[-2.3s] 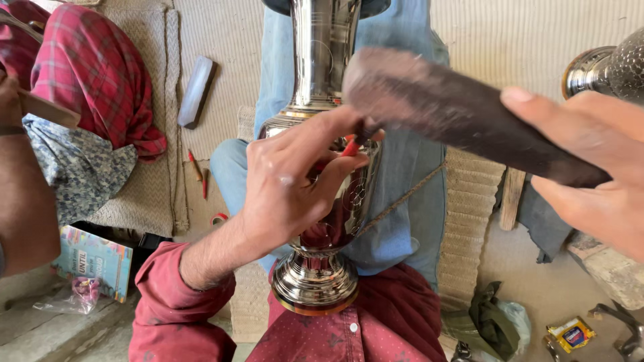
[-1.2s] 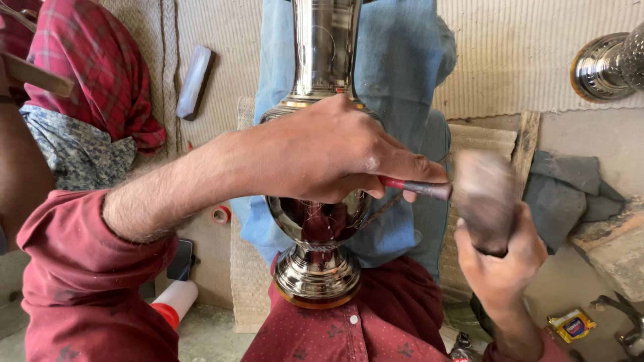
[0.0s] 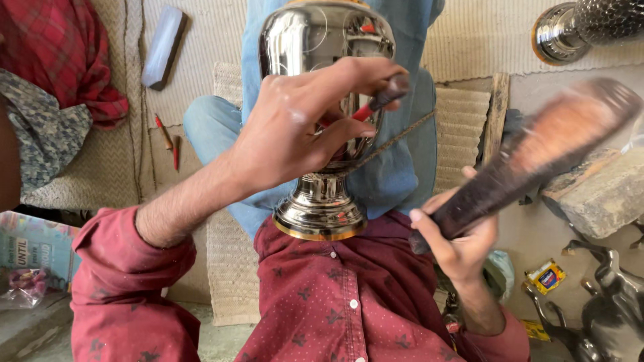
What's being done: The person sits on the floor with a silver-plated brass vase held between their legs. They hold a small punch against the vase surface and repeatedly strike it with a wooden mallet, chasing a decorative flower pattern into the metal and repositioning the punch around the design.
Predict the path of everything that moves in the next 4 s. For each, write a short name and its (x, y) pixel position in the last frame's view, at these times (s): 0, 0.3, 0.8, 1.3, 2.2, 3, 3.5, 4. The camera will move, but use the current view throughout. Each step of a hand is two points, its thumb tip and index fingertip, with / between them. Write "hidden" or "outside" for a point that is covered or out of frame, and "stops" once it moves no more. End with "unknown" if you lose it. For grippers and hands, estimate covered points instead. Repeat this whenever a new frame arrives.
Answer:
dark wooden mallet: (525, 163) (533, 175) (486, 162) (460, 80) (522, 125) (591, 142) (449, 118) (364, 184)
red-banded metal punch: (366, 111) (383, 126) (385, 145) (324, 127) (419, 136) (412, 141) hidden hidden
left hand: (367, 123)/(388, 64) (363, 139)/(417, 94) (365, 151)/(418, 120) (336, 130)/(323, 113) (392, 146)/(450, 107) (388, 153)/(438, 114) (338, 140)/(331, 128) (329, 168)/(257, 144)
right hand: (420, 214)/(460, 180) (447, 208)/(503, 188) (502, 198)/(566, 177) (532, 169)/(505, 133) (540, 181)/(582, 133) (522, 182)/(614, 141) (558, 167)/(544, 104) (538, 179)/(445, 147)

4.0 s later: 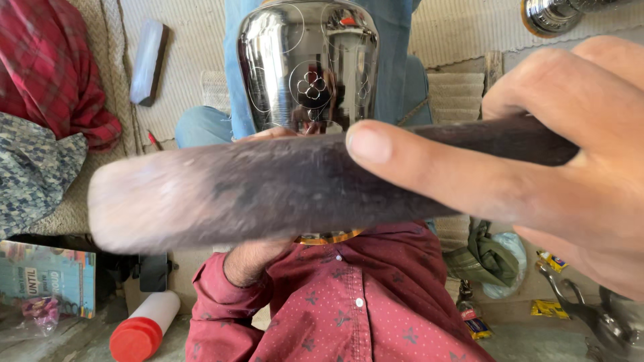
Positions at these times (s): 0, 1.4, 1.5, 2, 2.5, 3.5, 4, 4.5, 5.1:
dark wooden mallet: (322, 186) (398, 100) (441, 119) (495, 121) (480, 170) (517, 245) (493, 180) (521, 266) (504, 158)
red-banded metal punch: hidden hidden hidden (387, 150) (412, 163) (420, 188) (383, 192) (379, 222) (334, 193)
left hand: (304, 170)/(225, 154) (312, 159)/(305, 145) (335, 154)/(334, 145) (368, 154)/(391, 135) (396, 172)/(457, 147) (399, 185)/(454, 187) (366, 212)/(423, 185) (363, 235)/(421, 226) (329, 201)/(347, 177)
right hand: (500, 164)/(391, 142) (536, 145)/(504, 86) (537, 146)/(518, 87) (538, 168)/(552, 129) (470, 194)/(491, 185) (437, 217)/(469, 218) (406, 232)/(451, 204) (455, 242)/(532, 251) (462, 207)/(489, 181)

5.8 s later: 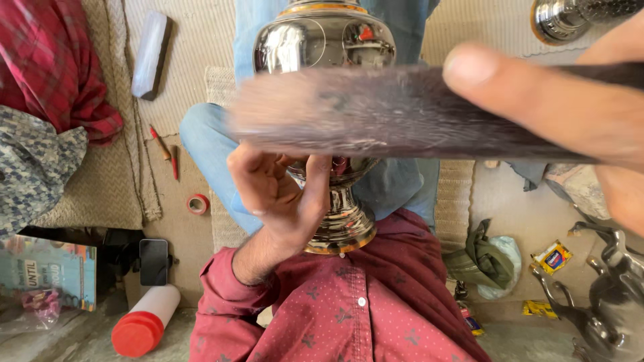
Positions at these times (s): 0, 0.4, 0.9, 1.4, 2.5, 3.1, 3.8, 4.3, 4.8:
dark wooden mallet: (423, 113) (442, 112) (466, 98) outside (575, 144) outside outside outside outside
red-banded metal punch: (322, 134) (291, 145) (363, 121) (483, 80) (550, 142) (488, 137) (596, 129) outside (607, 202)
left hand: (322, 154)/(272, 142) (329, 153)/(277, 138) (355, 129)/(276, 100) (460, 95)/(521, 40) (519, 151)/(616, 100) (502, 133)/(506, 112) (558, 140)/outside (610, 175)/outside (542, 200)/outside
right hand: (500, 103)/(521, 138) (512, 123)/(535, 140) (570, 112)/(589, 67) outside (577, 193)/outside outside outside outside (556, 227)/(638, 218)

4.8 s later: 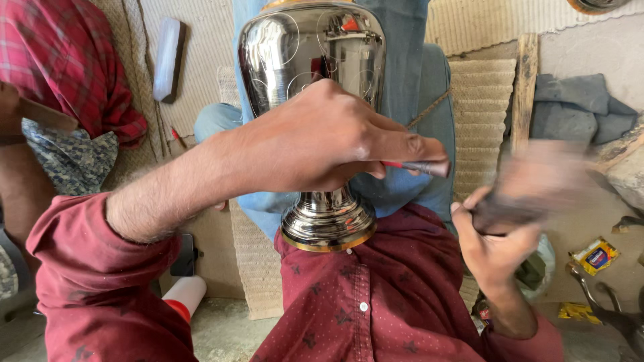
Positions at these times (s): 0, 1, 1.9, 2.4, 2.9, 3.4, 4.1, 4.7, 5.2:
dark wooden mallet: (528, 191) (518, 241) (501, 177) (552, 237) (540, 244) (557, 232) (556, 153) (486, 73) (419, 138)
red-banded metal punch: (401, 165) (382, 193) (370, 149) (372, 168) (388, 190) (389, 180) (373, 156) (333, 143) (305, 169)
left hand: (364, 167)/(448, 153) (369, 205)/(433, 203) (365, 169)/(394, 134) (364, 185)/(409, 154) (367, 199)/(429, 205) (366, 196)/(436, 194) (361, 165)/(402, 137) (336, 148)/(332, 122) (327, 157)/(304, 157)
right hand: (459, 201)/(519, 189) (442, 212)/(503, 212) (445, 199)/(498, 178) (483, 213)/(605, 227) (461, 202)/(490, 200) (479, 206)/(581, 224) (497, 185)/(561, 155) (533, 151)/(530, 87) unknown

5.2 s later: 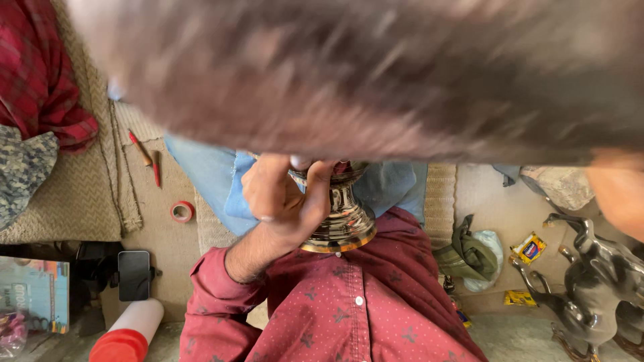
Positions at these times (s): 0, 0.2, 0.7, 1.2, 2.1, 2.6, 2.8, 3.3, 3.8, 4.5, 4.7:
dark wooden mallet: (431, 126) (407, 153) (390, 192) (366, 282) (362, 276) (361, 276) (361, 275) (535, 135) (537, 117) (566, 166) (537, 111)
red-banded metal punch: (301, 162) (274, 158) (209, 150) (271, 188) (292, 213) (311, 215) (306, 210) (287, 147) (385, 110) (402, 134) (396, 126)
left hand: (322, 150)/(303, 148) (315, 164)/(292, 157) (253, 153)/(197, 146) (288, 196)/(256, 171) (310, 223)/(286, 196) (326, 229)/(309, 199) (324, 222)/(304, 192) (299, 161)/(288, 133) (382, 128)/(420, 77) (387, 153)/(445, 112) (381, 135)/(432, 96)

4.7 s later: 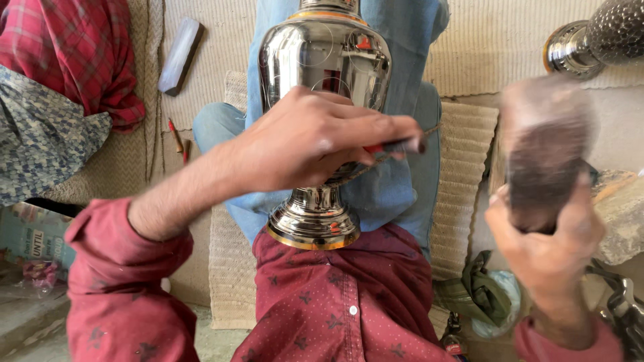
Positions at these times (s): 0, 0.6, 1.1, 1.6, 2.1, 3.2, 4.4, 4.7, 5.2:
dark wooden mallet: (543, 156) (451, 107) (516, 143) (469, 174) (521, 139) (418, 152) (522, 137) (463, 181) (510, 270)
red-banded metal punch: (380, 148) (315, 130) (382, 150) (384, 159) (363, 150) hidden (384, 149) (398, 170) (389, 190)
left hand: (368, 155)/(414, 123) (338, 136)/(305, 110) (368, 160)/(408, 120) (364, 172)/(422, 141) (351, 156)/(375, 130) (315, 167)/(266, 141) (368, 157)/(394, 132) (359, 169)/(428, 154) (365, 193)/(432, 194)
right hand: (500, 198)/(540, 172) (566, 178)/(517, 117) (505, 193)/(541, 154) (484, 202)/(509, 192) (497, 193)/(530, 154) (564, 196)/(467, 140) (521, 197)/(551, 146) (467, 208)/(495, 191) (429, 215)/(452, 212)

